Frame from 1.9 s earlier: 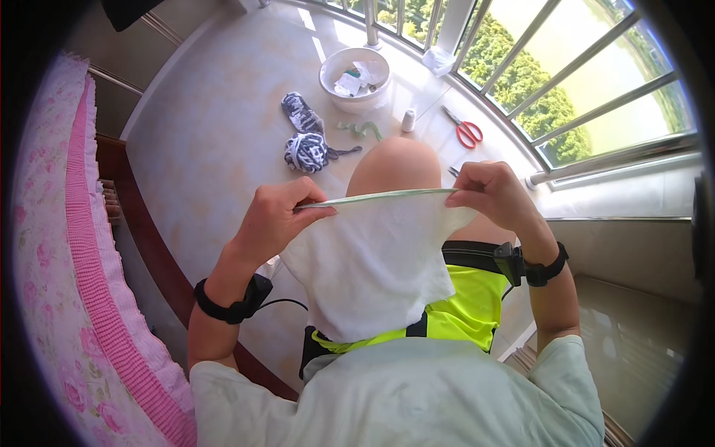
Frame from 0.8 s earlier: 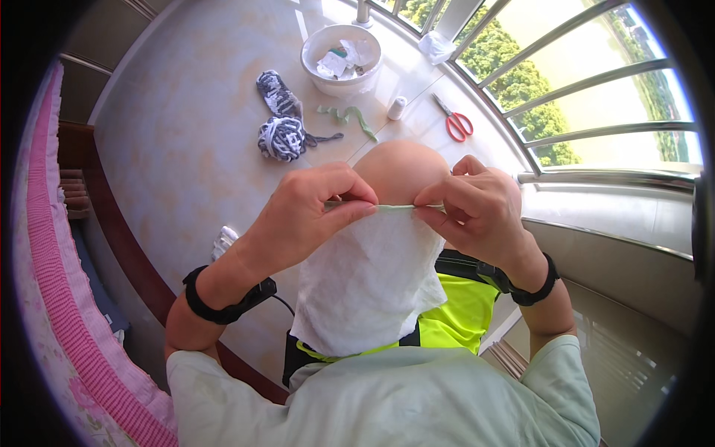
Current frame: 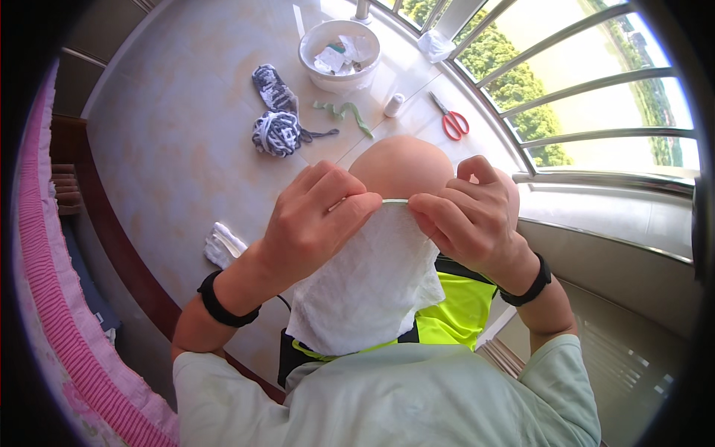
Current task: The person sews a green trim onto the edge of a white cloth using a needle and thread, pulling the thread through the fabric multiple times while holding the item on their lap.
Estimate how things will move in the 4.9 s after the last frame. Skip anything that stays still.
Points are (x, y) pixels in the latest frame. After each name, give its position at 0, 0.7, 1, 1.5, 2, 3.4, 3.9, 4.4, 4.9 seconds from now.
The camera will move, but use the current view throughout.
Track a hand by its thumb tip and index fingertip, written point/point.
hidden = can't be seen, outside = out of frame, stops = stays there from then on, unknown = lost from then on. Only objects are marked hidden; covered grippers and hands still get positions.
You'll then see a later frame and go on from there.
white cloth with green trim: (366, 277) (363, 279) (368, 279) (379, 280) (377, 285) (406, 301) (408, 298) (405, 261) (388, 272)
left hand: (364, 206)/(368, 199) (359, 215)/(367, 212) (363, 215)/(371, 215) (380, 211)/(366, 198) (388, 217)/(401, 206) (412, 239)/(407, 243) (423, 234)/(416, 243) (389, 194)/(385, 204) (381, 204)/(375, 212)
right hand: (419, 203)/(422, 204) (431, 229)/(416, 213) (433, 228)/(418, 215) (452, 208)/(453, 194) (458, 274)/(467, 275) (461, 245)/(488, 243) (458, 239)/(471, 234) (490, 181)/(492, 173) (403, 286)/(414, 269)

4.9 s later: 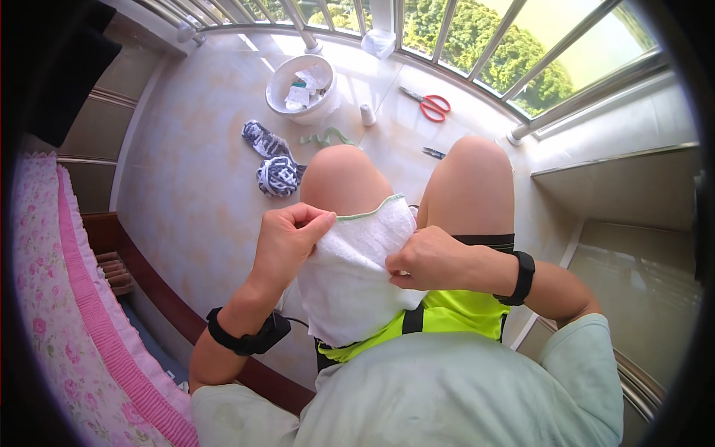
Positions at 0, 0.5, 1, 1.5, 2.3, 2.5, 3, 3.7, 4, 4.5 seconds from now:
white cloth with green trim: (357, 270) (366, 281) (360, 278) (358, 267) (342, 262) (339, 258) stops
sewing needle with white thread: hidden (399, 202) (383, 201) (495, 166) (346, 199) stops
left hand: (330, 214)/(331, 222) (345, 235)/(344, 243) (330, 210)/(333, 218) (351, 198)/(348, 205) (326, 209)/(331, 216) (326, 210)/(332, 215) stops
right hand: (391, 280)/(400, 262) (400, 218)/(395, 206) (389, 204)/(390, 198) (496, 172)/(491, 129) (361, 196)/(355, 193) stops

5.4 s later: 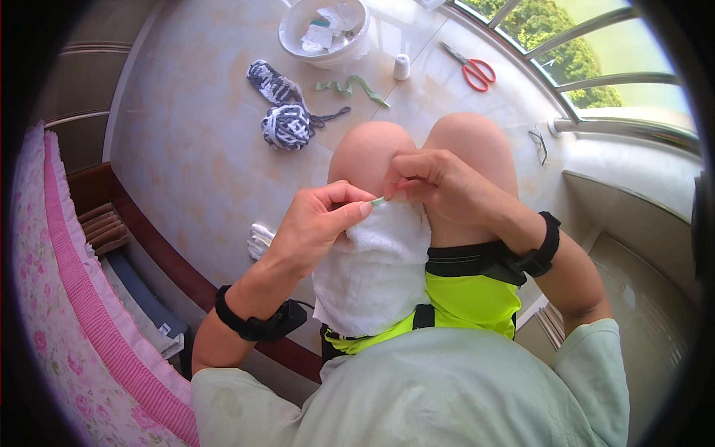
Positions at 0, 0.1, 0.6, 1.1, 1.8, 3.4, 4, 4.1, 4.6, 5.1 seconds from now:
white cloth with green trim: (371, 267) (371, 268) (373, 267) (369, 276) (361, 279) (364, 272) stops
sewing needle with white thread: (384, 198) (384, 199) (385, 198) (381, 187) (371, 165) (371, 206) stops
left hand: (368, 204)/(376, 204) (367, 204)/(376, 204) (373, 205)/(379, 206) (376, 202)/(377, 209) (347, 216)/(352, 222) (350, 208)/(364, 209) stops
right hand: (404, 189)/(397, 193) (404, 190)/(397, 193) (397, 194)/(396, 195) (388, 207)/(389, 201) (372, 172)/(371, 178) (395, 208)/(386, 200) (396, 208)/(385, 203) (394, 208)/(386, 202) (386, 205)/(383, 200) (387, 201)/(383, 198)

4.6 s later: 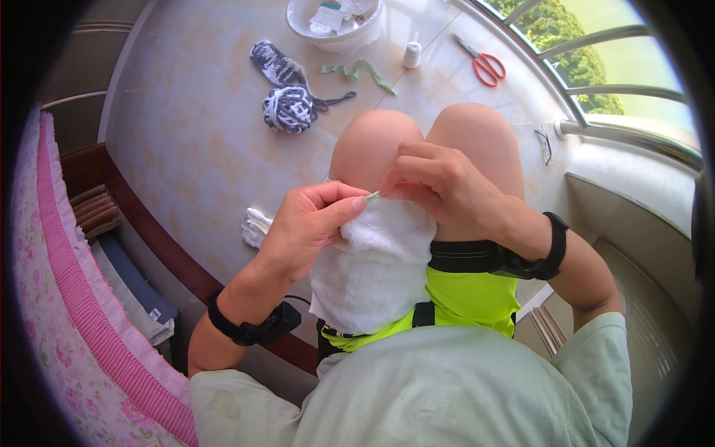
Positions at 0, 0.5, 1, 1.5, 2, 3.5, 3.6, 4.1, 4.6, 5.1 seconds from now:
sewing needle with white thread: (379, 194) (380, 193) (394, 192) (443, 160) (553, 93) (373, 196) (374, 196) (378, 195) (375, 197) (382, 195)
left hand: (360, 198)/(372, 199) (363, 195)/(373, 197) (377, 200)/(386, 202) (381, 193)/(384, 201) (363, 204)/(370, 204) unknown
right hand: (398, 194)/(396, 189) (399, 191)/(396, 187) (411, 182)/(404, 187) (395, 196)/(393, 184) (586, 104)/(530, 80) (407, 201)/(387, 195) (407, 200)/(388, 196) (397, 195)/(390, 191) (395, 196)/(392, 192) (400, 189)/(397, 188)

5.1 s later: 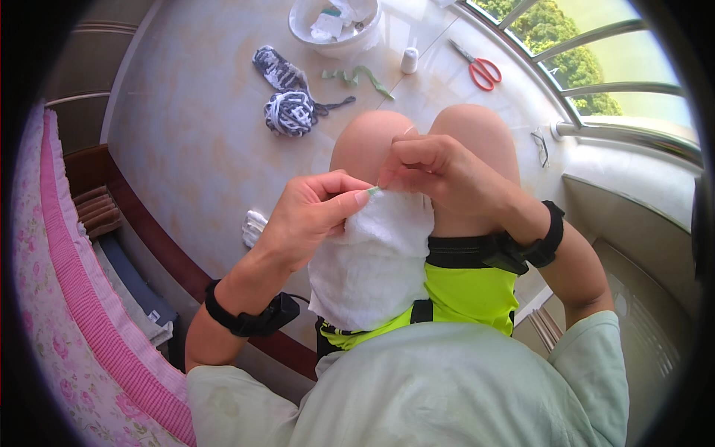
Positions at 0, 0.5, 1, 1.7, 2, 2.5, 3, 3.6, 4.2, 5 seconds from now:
sewing needle with white thread: (379, 188) (388, 186) (454, 153) (637, 77) (392, 171) (372, 188) (370, 190) (371, 189) (376, 185) (388, 184)
left hand: (363, 192)/(374, 195) (372, 190)/(381, 195) (370, 187)/(373, 196) (359, 199)/(366, 201) (353, 194)/(363, 198) (351, 192)/(367, 193) (351, 193)/(366, 195) (349, 189)/(368, 196) (360, 190)/(371, 193) (377, 189)/(383, 195)
right hand: (396, 183)/(393, 182) (401, 180)/(396, 181) (375, 195)/(382, 181) (625, 101)/(596, 76) (411, 169)/(407, 162) (402, 192)/(387, 187) (400, 193)/(385, 190) (391, 188)/(387, 182) (394, 183)/(392, 182) (401, 181)/(398, 185)

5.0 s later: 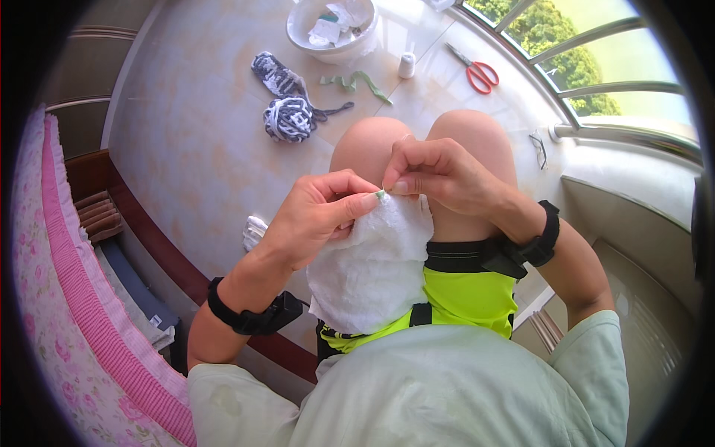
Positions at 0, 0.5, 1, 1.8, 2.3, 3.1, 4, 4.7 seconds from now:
sewing needle with white thread: (384, 191) (431, 156) (544, 75) (365, 199) (361, 200) (363, 198) (370, 194) hidden
left hand: (373, 196)/(379, 201) (367, 197)/(370, 205) (349, 207)/(361, 209) (343, 199)/(359, 202) (343, 199)/(359, 202) (346, 200)/(360, 203) (353, 196)/(364, 199) (362, 196)/(364, 203)
right hand: (397, 188)/(394, 192) (371, 198)/(374, 189) (562, 84)/(513, 87) (394, 200)/(378, 197) (395, 201)/(373, 197) (383, 195)/(378, 191) (387, 188)/(385, 190) (371, 202)/(368, 188)

